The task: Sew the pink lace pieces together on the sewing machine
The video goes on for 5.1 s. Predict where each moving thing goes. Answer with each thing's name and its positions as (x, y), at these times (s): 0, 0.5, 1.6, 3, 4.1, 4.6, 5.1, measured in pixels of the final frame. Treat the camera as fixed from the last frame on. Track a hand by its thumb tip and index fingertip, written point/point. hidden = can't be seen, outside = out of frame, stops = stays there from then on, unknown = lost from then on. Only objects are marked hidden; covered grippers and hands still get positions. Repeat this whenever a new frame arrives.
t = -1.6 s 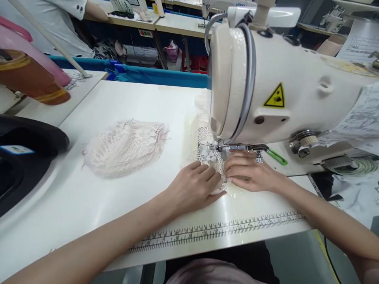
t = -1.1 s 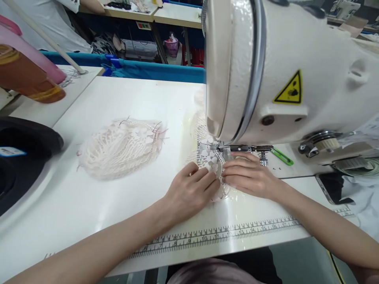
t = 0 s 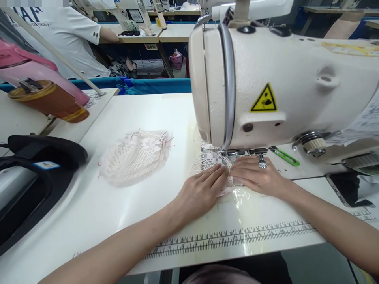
pale pink lace piece: (214, 161) (210, 159) (208, 154) (207, 153) (204, 151) stops
left hand: (224, 187)/(230, 174) (220, 185)/(224, 179) (215, 178)/(222, 164) (214, 173)/(219, 170) (216, 176)/(223, 161) (218, 177)/(224, 163) (220, 177)/(227, 163)
right hand: (236, 174)/(231, 173) (233, 180)/(225, 181) (233, 169)/(224, 172) (232, 167)/(221, 168) (229, 172)/(222, 176) (231, 170)/(222, 171) (236, 165)/(225, 164)

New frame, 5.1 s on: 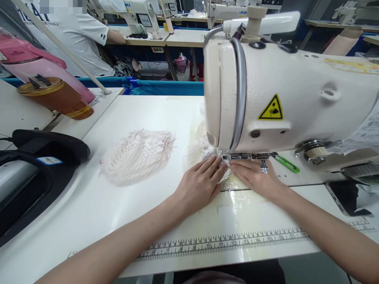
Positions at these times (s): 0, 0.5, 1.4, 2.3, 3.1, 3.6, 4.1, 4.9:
pale pink lace piece: (207, 151) (206, 150) (202, 147) (204, 146) (200, 148) stops
pale pink lace piece: (137, 157) (137, 157) (137, 157) (137, 157) (137, 157) (137, 157) (137, 157) (186, 164)
left hand: (222, 180)/(229, 166) (216, 181)/(225, 171) (213, 176)/(220, 164) (220, 175)/(224, 162) (221, 174)/(221, 163) (221, 173)/(222, 161) (216, 169)/(219, 157) (175, 161)/(188, 164)
right hand: (237, 169)/(227, 167) (237, 168)/(225, 169) (233, 172)/(223, 172) (236, 167)/(224, 165) (226, 176)/(222, 165) (225, 174)/(223, 162) (236, 166)/(231, 165) (243, 162)/(239, 162)

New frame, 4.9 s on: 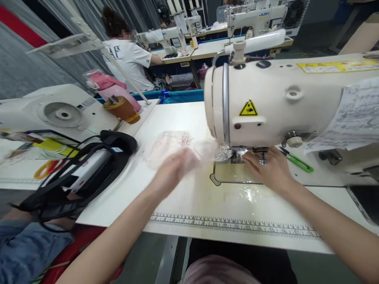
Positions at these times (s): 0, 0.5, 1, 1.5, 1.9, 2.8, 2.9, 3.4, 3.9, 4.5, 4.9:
pale pink lace piece: (198, 154) (229, 189) (223, 192) (221, 184) (225, 179) (224, 168) (224, 168) (224, 167) (220, 164) (222, 159) (223, 158)
left hand: (190, 151)/(200, 155) (234, 188)/(233, 183) (229, 167)/(226, 168) (225, 158)/(223, 155) (230, 175)/(237, 162) (226, 168)/(234, 158) (226, 168)/(233, 158) (225, 173)/(229, 166) (204, 178)/(210, 173) (221, 165)/(229, 169) (221, 171)/(235, 163)
right hand: (248, 157)/(246, 158) (248, 168)/(238, 171) (235, 178)/(229, 159) (243, 169)/(237, 170) (241, 168)/(239, 168) (238, 167)/(234, 162) (238, 167)/(235, 161) (242, 167)/(235, 165) (238, 172)/(232, 172) (239, 170)/(233, 174) (237, 170)/(231, 175)

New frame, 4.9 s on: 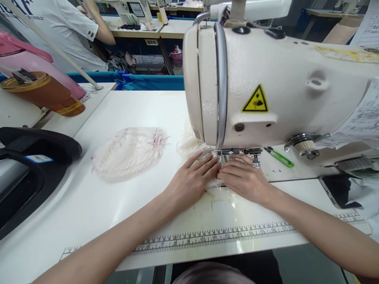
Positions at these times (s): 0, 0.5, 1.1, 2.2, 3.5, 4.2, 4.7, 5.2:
pale pink lace piece: (207, 160) (206, 158) (203, 156) (200, 152) (198, 148) (199, 150) (203, 154) (203, 156)
left hand: (206, 177)/(221, 165) (207, 179)/(221, 164) (215, 178)/(222, 163) (208, 180)/(216, 163) (216, 176)/(218, 162) (211, 171)/(215, 168) (212, 176)/(210, 176) (212, 180)/(210, 182)
right hand: (225, 174)/(218, 180) (227, 172)/(219, 177) (231, 168)/(224, 171) (225, 172)/(216, 175) (231, 165)/(223, 166) (229, 168)/(218, 169) (221, 180)/(219, 182) (222, 189)/(220, 189)

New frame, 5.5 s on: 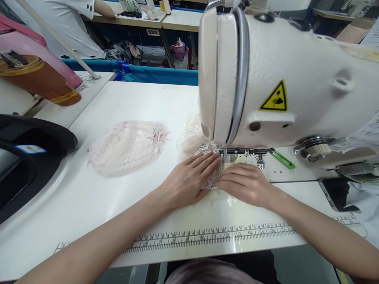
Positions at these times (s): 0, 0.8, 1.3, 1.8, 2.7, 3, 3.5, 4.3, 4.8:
pale pink lace piece: (203, 151) (201, 147) (201, 147) (200, 146) (197, 144) (195, 143) stops
left hand: (212, 184)/(221, 160) (209, 179)/(220, 159) (215, 178)/(220, 158) (217, 178)/(222, 157) (215, 173)/(216, 165) (212, 170)/(216, 163) (213, 171)/(219, 159) (213, 170)/(220, 156) (211, 172)/(222, 161)
right hand: (224, 184)/(218, 186) (224, 179)/(218, 185) (233, 173)/(224, 181) (237, 167)/(233, 173) (226, 172)/(219, 175) (228, 168)/(218, 171) (228, 165)/(219, 164) (228, 160)/(223, 159) (229, 163)/(226, 159)

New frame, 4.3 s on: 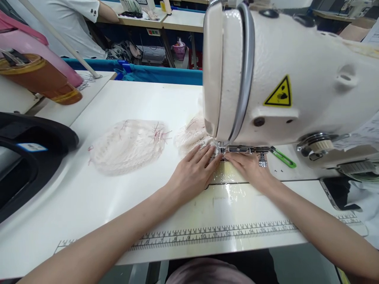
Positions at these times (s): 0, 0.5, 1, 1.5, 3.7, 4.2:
pale pink lace piece: (127, 146) (127, 146) (127, 146) (127, 146) (140, 144) (114, 140)
left hand: (214, 169)/(221, 155) (212, 171)/(223, 160) (211, 170)/(223, 160) (215, 168)/(221, 155) (142, 146)/(144, 148) (96, 127)/(102, 130)
right hand: (229, 159)/(224, 158) (230, 161)/(226, 158) (231, 162)/(227, 157) (228, 165)/(223, 160) (236, 163)/(233, 160) (234, 164)/(232, 159)

